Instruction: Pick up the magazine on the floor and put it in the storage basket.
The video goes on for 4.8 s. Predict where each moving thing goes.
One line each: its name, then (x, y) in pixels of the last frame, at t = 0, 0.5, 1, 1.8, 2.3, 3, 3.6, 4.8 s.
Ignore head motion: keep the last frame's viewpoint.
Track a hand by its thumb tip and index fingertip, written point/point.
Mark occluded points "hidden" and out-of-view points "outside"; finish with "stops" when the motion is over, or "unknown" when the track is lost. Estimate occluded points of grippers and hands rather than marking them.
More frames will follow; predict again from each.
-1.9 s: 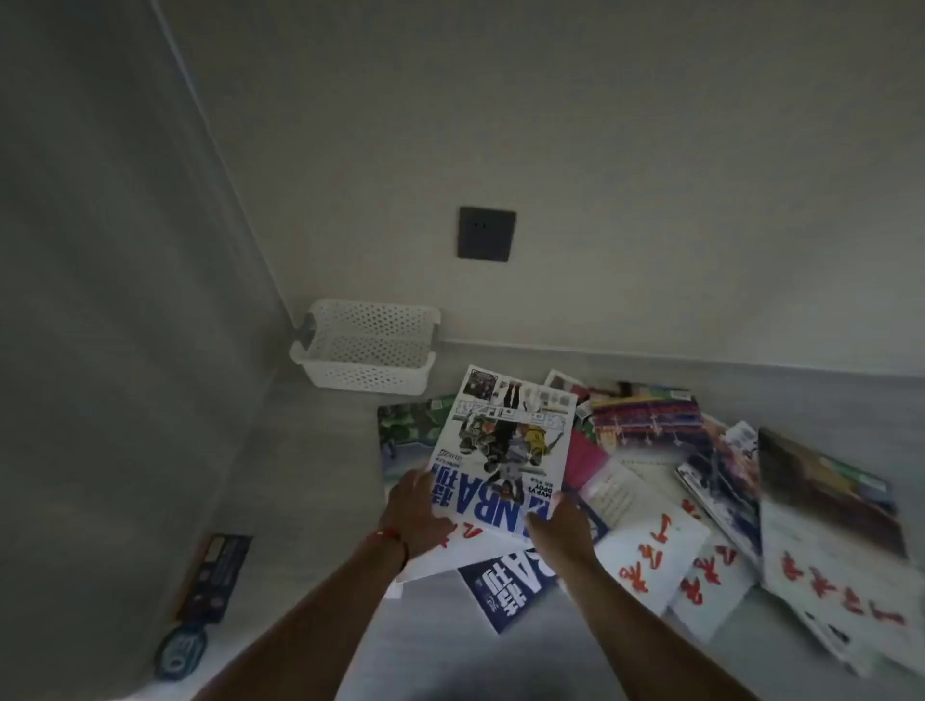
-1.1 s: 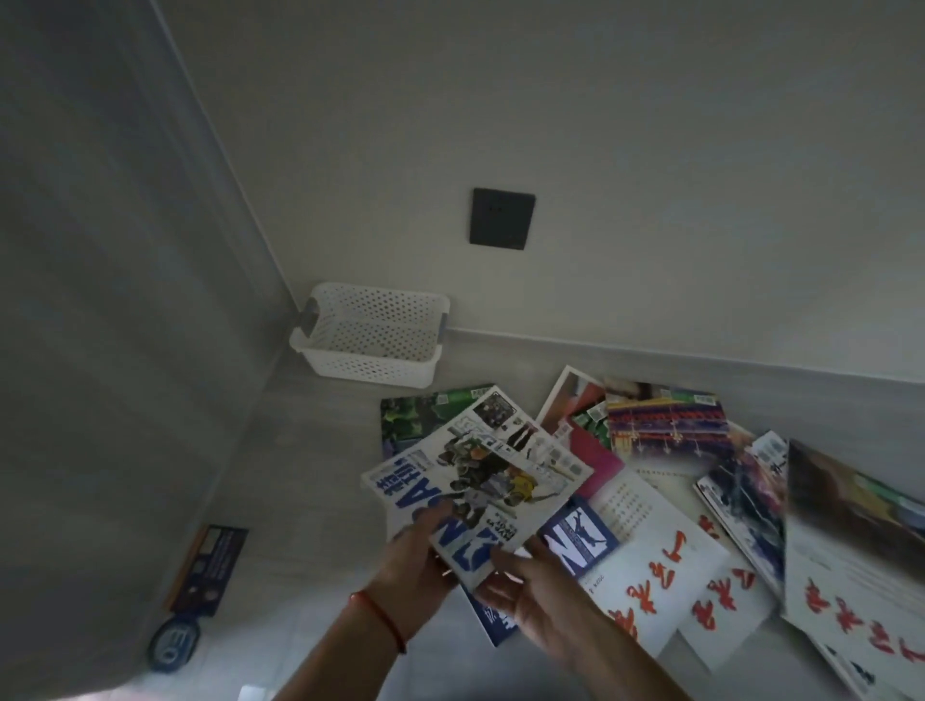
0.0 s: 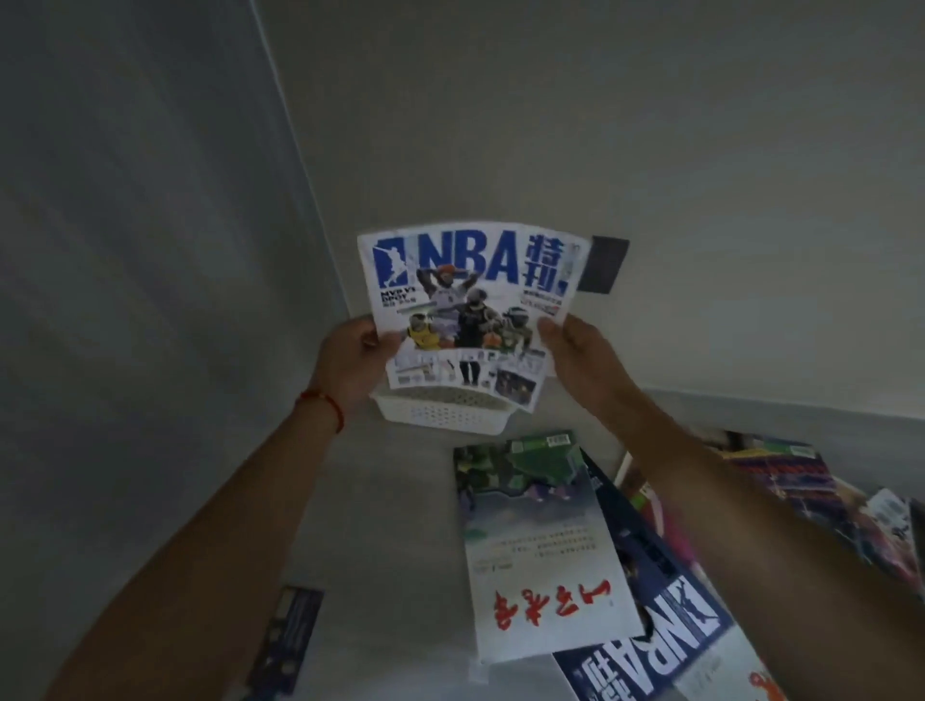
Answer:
white NBA magazine with blue title: (465, 315) (452, 304) (450, 302) (454, 308) (454, 308) (454, 308) (454, 308) hidden
white magazine with green landscape cover: (542, 542) (542, 542) (542, 542) (529, 551) (599, 546) (472, 319) (453, 311) (457, 309)
navy blue NBA magazine: (653, 600) (653, 600) (653, 600) (653, 600) (653, 600) (653, 600) (653, 600) (580, 593)
left hand: (401, 335)/(396, 351) (400, 317)/(401, 317) (410, 335)/(406, 312) (477, 562)/(473, 522) (548, 488)/(560, 467) (401, 330)/(409, 324) (401, 316)/(398, 321) (506, 593)/(493, 547)
right hand: (542, 322)/(533, 332) (515, 317)/(517, 319) (513, 328)/(520, 313) (588, 546)/(591, 550) (590, 470)/(590, 451) (556, 340)/(548, 348) (523, 334)/(517, 339) (619, 547)/(628, 514)

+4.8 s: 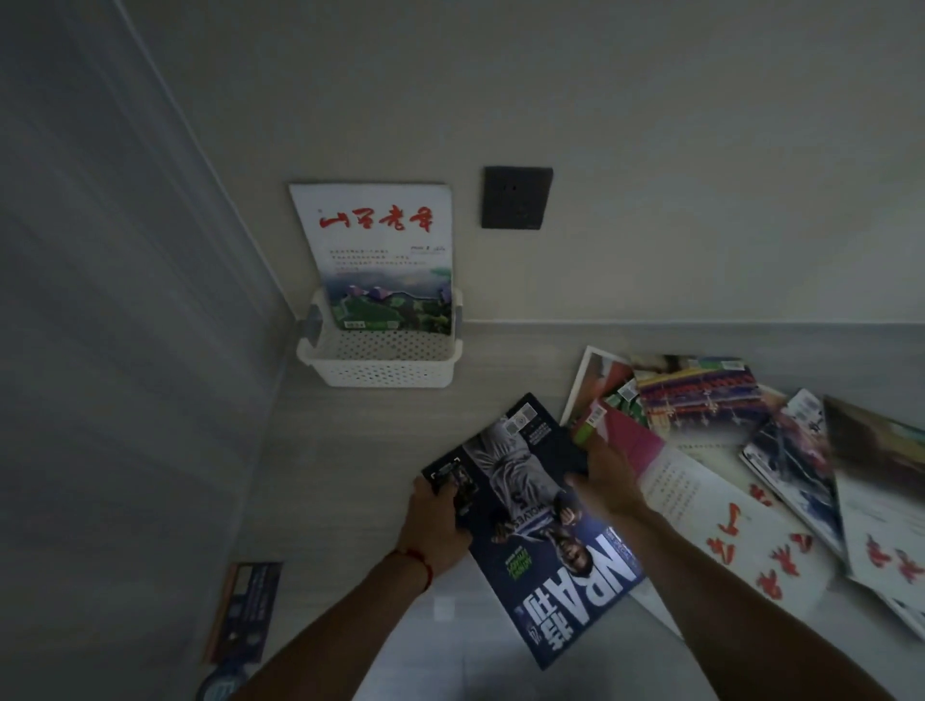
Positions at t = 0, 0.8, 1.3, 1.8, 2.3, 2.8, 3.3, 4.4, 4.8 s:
navy blue NBA magazine: (530, 523) (459, 430) (368, 244) (370, 252) (382, 261) (359, 255) (359, 255) (359, 255) hidden
white and pink magazine: (694, 509) (694, 509) (694, 509) (694, 509) (694, 509) (654, 524) (683, 563) (414, 344) (352, 246)
left hand: (464, 534)/(450, 495) (385, 416)/(399, 403) (302, 274)/(296, 290) (326, 279)/(322, 282) (339, 296)/(330, 278) (467, 470)/(478, 442) (600, 513)/(604, 488) (342, 335)/(351, 336) (288, 270)/(295, 282)
right hand: (569, 476)/(577, 445) (558, 419)/(580, 401) (465, 222)/(458, 222) (444, 249)/(439, 257) (457, 275)/(458, 261) (647, 493)/(685, 464) (657, 513)/(652, 473) (490, 350)/(491, 344) (440, 242)/(443, 264)

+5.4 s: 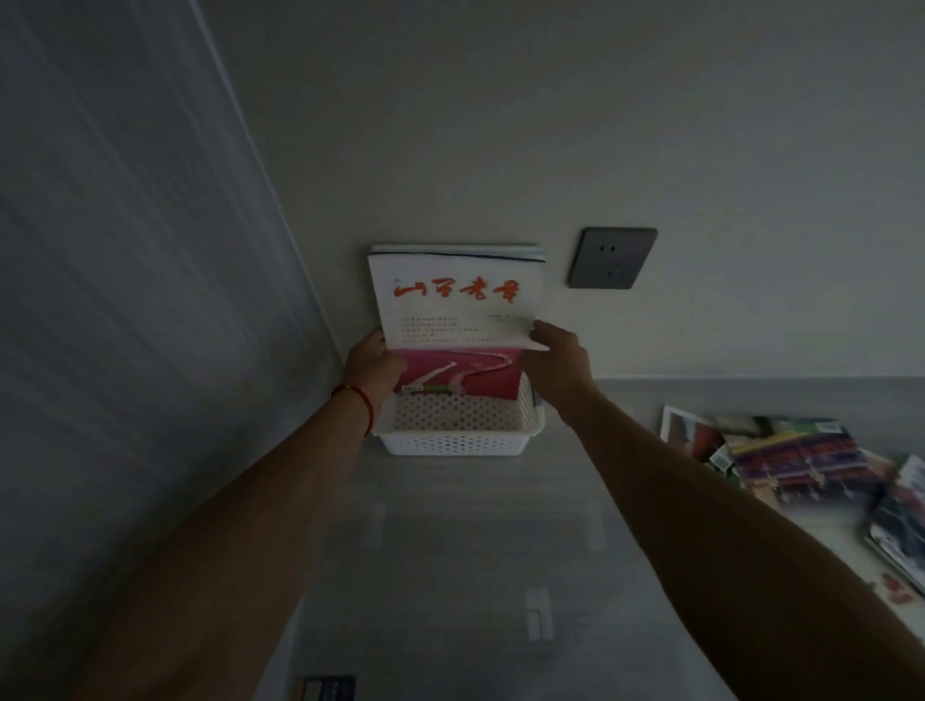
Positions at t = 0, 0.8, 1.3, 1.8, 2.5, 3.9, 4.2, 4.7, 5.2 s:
white magazine with purple night scene cover: (809, 484) (827, 535) (698, 632) (699, 661) (556, 497) (453, 327) stops
white magazine with brown landscape cover: outside outside outside outside outside outside outside outside (892, 572)
left hand: (408, 365)/(417, 337) (663, 609)/(667, 563) (706, 607)/(704, 542) (674, 583)/(659, 574) (486, 476)/(492, 478) (389, 367)/(389, 346) (426, 414)/(424, 390) (710, 590)/(717, 549) (859, 626)/(879, 614)
right hand: (522, 354)/(515, 333) (800, 585)/(830, 539) (830, 688)/(760, 658) (831, 693)/(828, 627) (655, 495)/(635, 518) (514, 351)/(523, 337) (618, 437)/(604, 412) outside outside

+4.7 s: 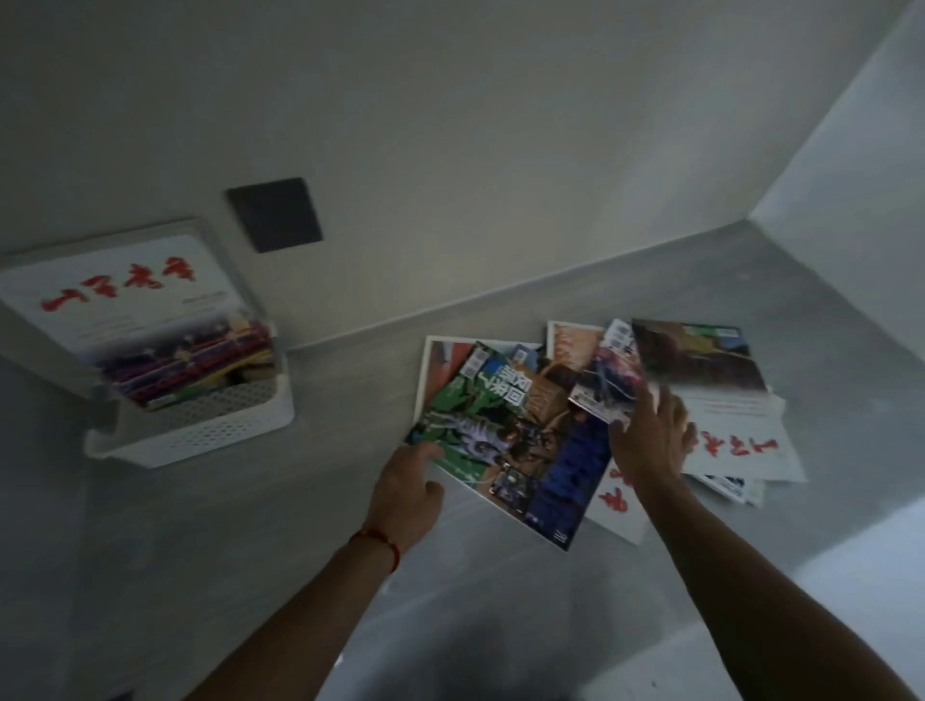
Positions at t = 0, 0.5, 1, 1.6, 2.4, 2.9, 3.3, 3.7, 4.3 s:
white magazine with brown landscape cover: (713, 397) (632, 412) (525, 547) (465, 514) (126, 330) (162, 334) (144, 312) stops
NBA magazine with a large 3: (610, 376) (610, 376) (610, 376) (610, 376) (610, 376) (610, 376) (610, 376) (673, 407) (645, 410)
left hand: (429, 484)/(439, 449) (536, 468)/(552, 453) (532, 504)/(499, 447) (408, 492)/(411, 479) (19, 365)/(24, 355) (75, 361)/(89, 370) (159, 420)/(156, 387) (430, 474)/(438, 437) (518, 473)/(533, 450)
right hand: (620, 427)/(641, 391) (643, 487)/(636, 459) (633, 536)/(617, 525) (549, 460)/(562, 423) (209, 297)/(204, 314) (244, 320)/(233, 313) (354, 385)/(341, 368) (613, 428)/(630, 393) (631, 448)/(620, 429)

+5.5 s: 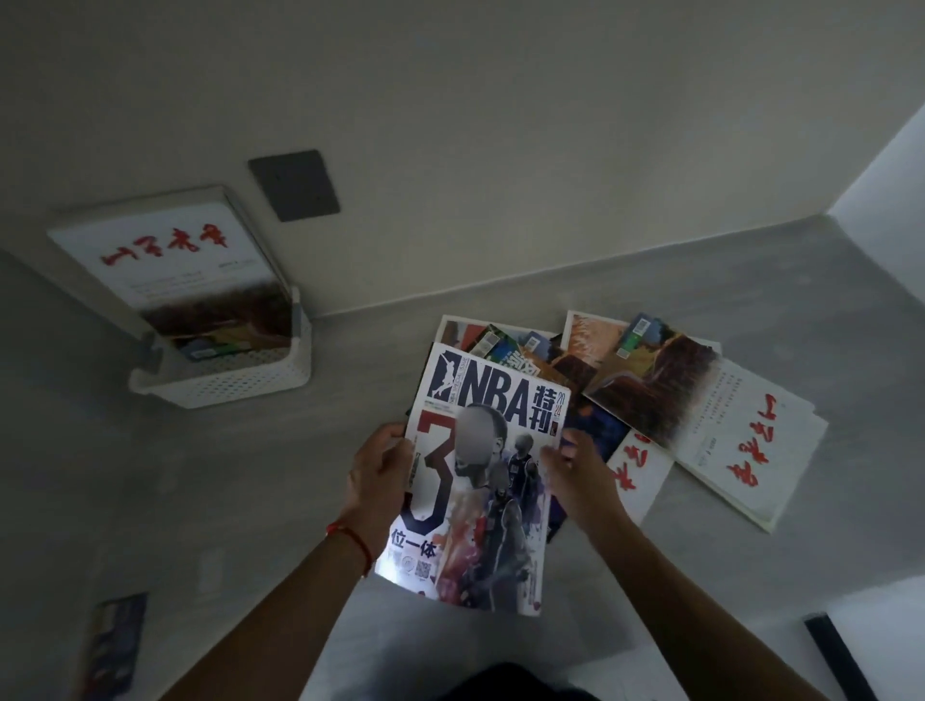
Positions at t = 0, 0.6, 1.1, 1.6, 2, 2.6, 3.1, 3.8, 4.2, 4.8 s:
NBA magazine with a large 3: (474, 477) (258, 378) (170, 274) (203, 300) (193, 286) (193, 286) (193, 286) (193, 286) (193, 286) hidden
white magazine with brown landscape cover: (701, 412) (701, 412) (701, 412) (701, 412) (701, 412) (712, 409) (591, 414) (564, 506) (481, 456) (193, 263)
left hand: (402, 442)/(422, 436) (133, 381)/(140, 380) (70, 316)/(81, 326) (118, 308)/(131, 327) (135, 355)/(147, 340) (403, 471)/(418, 434) (492, 459)/(517, 439) (506, 484)/(514, 468) (399, 456)/(410, 437) (45, 298)/(47, 323)
right hand: (544, 451)/(551, 441) (327, 359)/(313, 366) (243, 270)/(238, 281) (264, 292)/(263, 300) (285, 332)/(292, 303) (613, 426)/(631, 390) (591, 488)/(571, 463) (634, 502)/(644, 477) (547, 466)/(545, 460) (243, 257)/(247, 267)

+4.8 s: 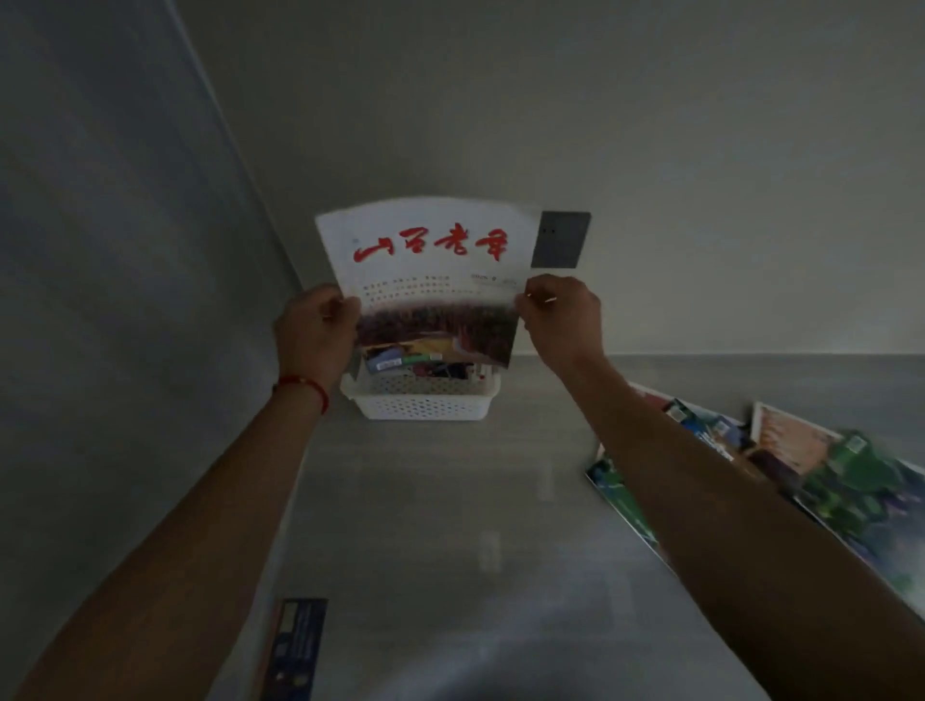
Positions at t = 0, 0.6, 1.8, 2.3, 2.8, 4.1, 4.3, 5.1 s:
white magazine with brown landscape cover: (434, 289) (415, 313) (414, 309) (414, 309) (414, 309) (414, 309) (414, 309) hidden
white magazine with green landscape cover: (874, 528) (874, 528) (897, 545) (818, 535) (686, 575) (410, 291) (412, 326) (425, 312)
left hand: (349, 304)/(344, 327) (349, 319)/(357, 325) (664, 559)/(677, 514) (786, 538)/(802, 518) (676, 557)/(657, 515) (328, 311)/(331, 319) (343, 332)/(348, 331) (459, 445)/(467, 414)
right hand: (526, 300)/(523, 310) (495, 314)/(488, 327) (856, 569)/(874, 529) (853, 604)/(835, 572) (822, 633)/(811, 602) (502, 294)/(497, 301) (493, 313)/(481, 315) (638, 480)/(674, 445)

